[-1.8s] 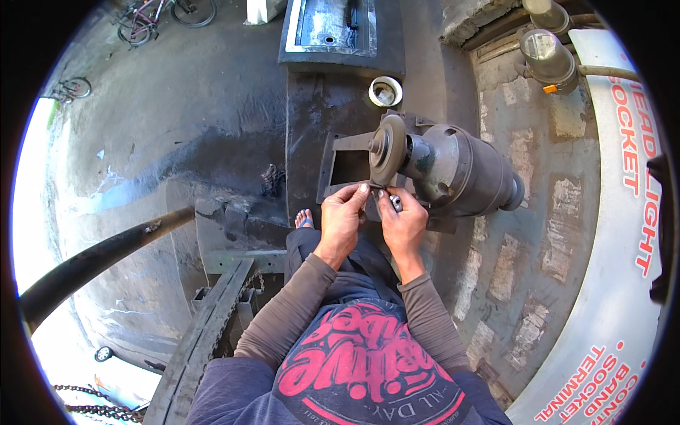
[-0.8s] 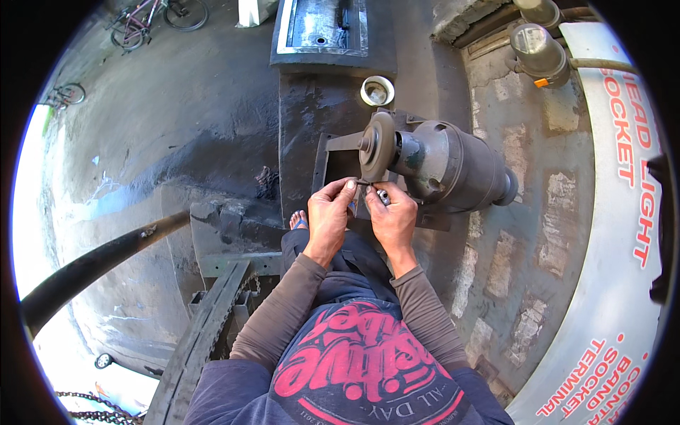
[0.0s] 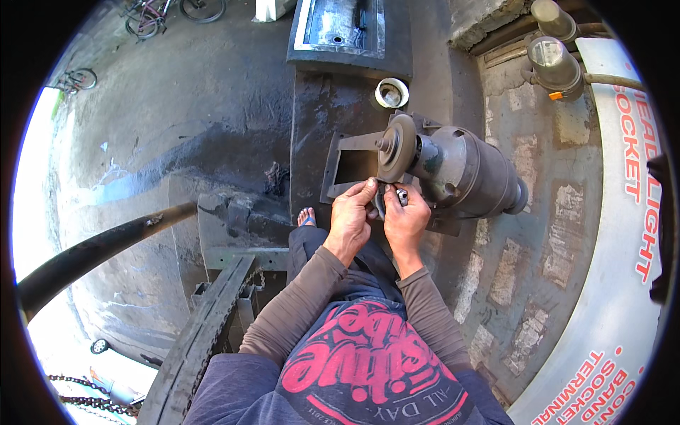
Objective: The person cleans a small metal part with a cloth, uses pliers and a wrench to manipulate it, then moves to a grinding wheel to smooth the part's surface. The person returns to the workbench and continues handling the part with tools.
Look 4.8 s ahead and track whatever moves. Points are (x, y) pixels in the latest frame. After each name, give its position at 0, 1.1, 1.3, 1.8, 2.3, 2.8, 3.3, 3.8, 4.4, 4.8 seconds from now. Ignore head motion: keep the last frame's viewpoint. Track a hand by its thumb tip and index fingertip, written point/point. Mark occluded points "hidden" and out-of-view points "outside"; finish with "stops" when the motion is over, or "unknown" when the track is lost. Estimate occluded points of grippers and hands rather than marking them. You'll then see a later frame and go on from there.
short black cable with metal terminals: (389, 199) (387, 203) (389, 197) (396, 199) (390, 197) (392, 211) (390, 209) (390, 204) (392, 203) (406, 229)
left hand: (371, 179)/(378, 180) (371, 184)/(376, 184) (372, 183)/(375, 183) (378, 181)/(384, 183) (370, 181)/(377, 183) (382, 191)/(379, 195) (375, 180)/(376, 194) (371, 180)/(378, 196) (370, 181)/(375, 197) (366, 198)/(377, 211)
right hand: (390, 188)/(392, 187) (389, 192)/(391, 192) (388, 191)/(392, 188) (396, 188)/(399, 185) (389, 189)/(393, 186) (390, 196)/(386, 195) (390, 189)/(386, 188) (390, 189)/(387, 189) (388, 191)/(388, 192) (403, 224)/(405, 217)

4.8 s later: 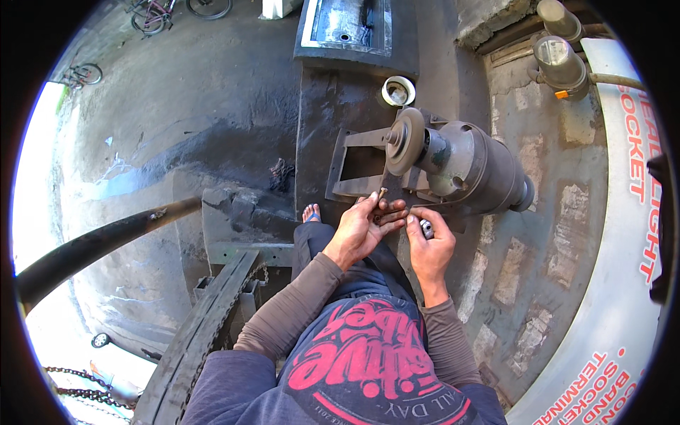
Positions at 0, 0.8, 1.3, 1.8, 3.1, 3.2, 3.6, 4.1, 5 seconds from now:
short black cable with metal terminals: (412, 223) (390, 257) (394, 249) (398, 220) (395, 210) (399, 209) (390, 219) (400, 207) (403, 204)
left hand: (372, 192)/(383, 205) (370, 203)/(372, 214) (385, 209)/(389, 212) (391, 187)/(393, 192) (389, 182)/(395, 185) (390, 184)/(394, 187) (380, 182)/(378, 180) (390, 185)/(391, 185) (392, 186)/(394, 190)
right hand: (409, 218)/(412, 211) (405, 219)/(402, 218) (406, 209)/(404, 209) (400, 193)/(398, 193) (408, 180)/(406, 179) (402, 187)/(401, 185) (403, 183)/(402, 184) (401, 190)/(400, 188) (404, 189)/(405, 187)

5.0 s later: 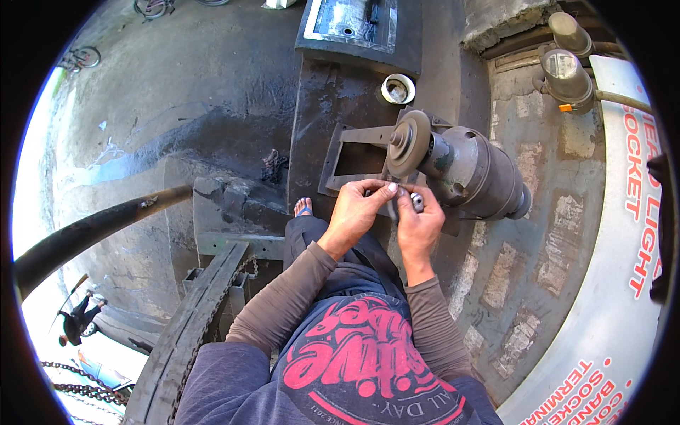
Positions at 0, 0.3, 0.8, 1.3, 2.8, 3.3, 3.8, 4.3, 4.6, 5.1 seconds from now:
short black cable with metal terminals: (402, 206) (398, 214) (393, 215) (395, 215) (384, 219) (386, 223) (391, 222) (395, 224) (400, 206) (400, 197)
left hand: (392, 188)/(393, 192) (388, 191)/(387, 193) (390, 179)/(391, 182) (389, 184)/(388, 185) (358, 180)/(371, 177) (355, 192)/(383, 185) (370, 206)/(390, 197) (384, 201)/(389, 211) (384, 188)/(391, 194) (384, 178)/(389, 183)
right hand: (403, 191)/(404, 189) (397, 200)/(399, 194) (401, 180)/(400, 182) (395, 193)/(396, 190) (410, 180)/(406, 180) (376, 216)/(378, 209) (380, 217)/(386, 206) (389, 215)/(394, 207) (395, 194)/(399, 190) (396, 183)/(398, 182)

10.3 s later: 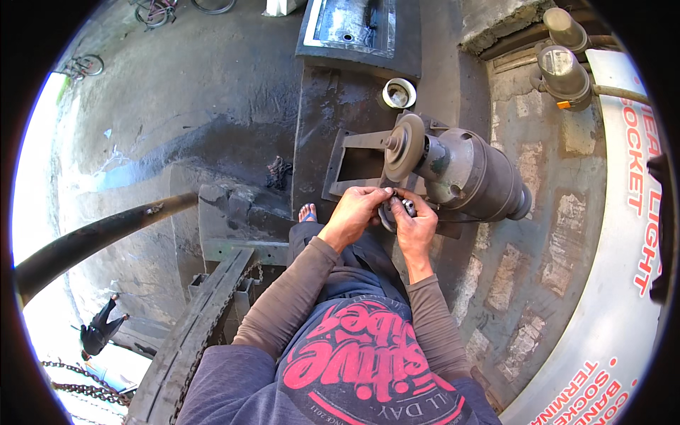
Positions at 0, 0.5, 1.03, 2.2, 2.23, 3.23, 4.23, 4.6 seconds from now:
short black cable with metal terminals: (394, 210) (396, 200) (386, 214) (388, 371) (384, 376) (295, 414) outside outside
left hand: (388, 189)/(393, 199) (382, 182)/(388, 186) (382, 188)/(381, 198) (425, 381)/(415, 384) (421, 387)/(411, 389) outside outside outside
right hand: (393, 200)/(396, 191) (393, 184)/(395, 185) (386, 202)/(387, 198) (372, 354)/(368, 352) (367, 357)/(364, 356) (298, 416)/(295, 416) outside outside

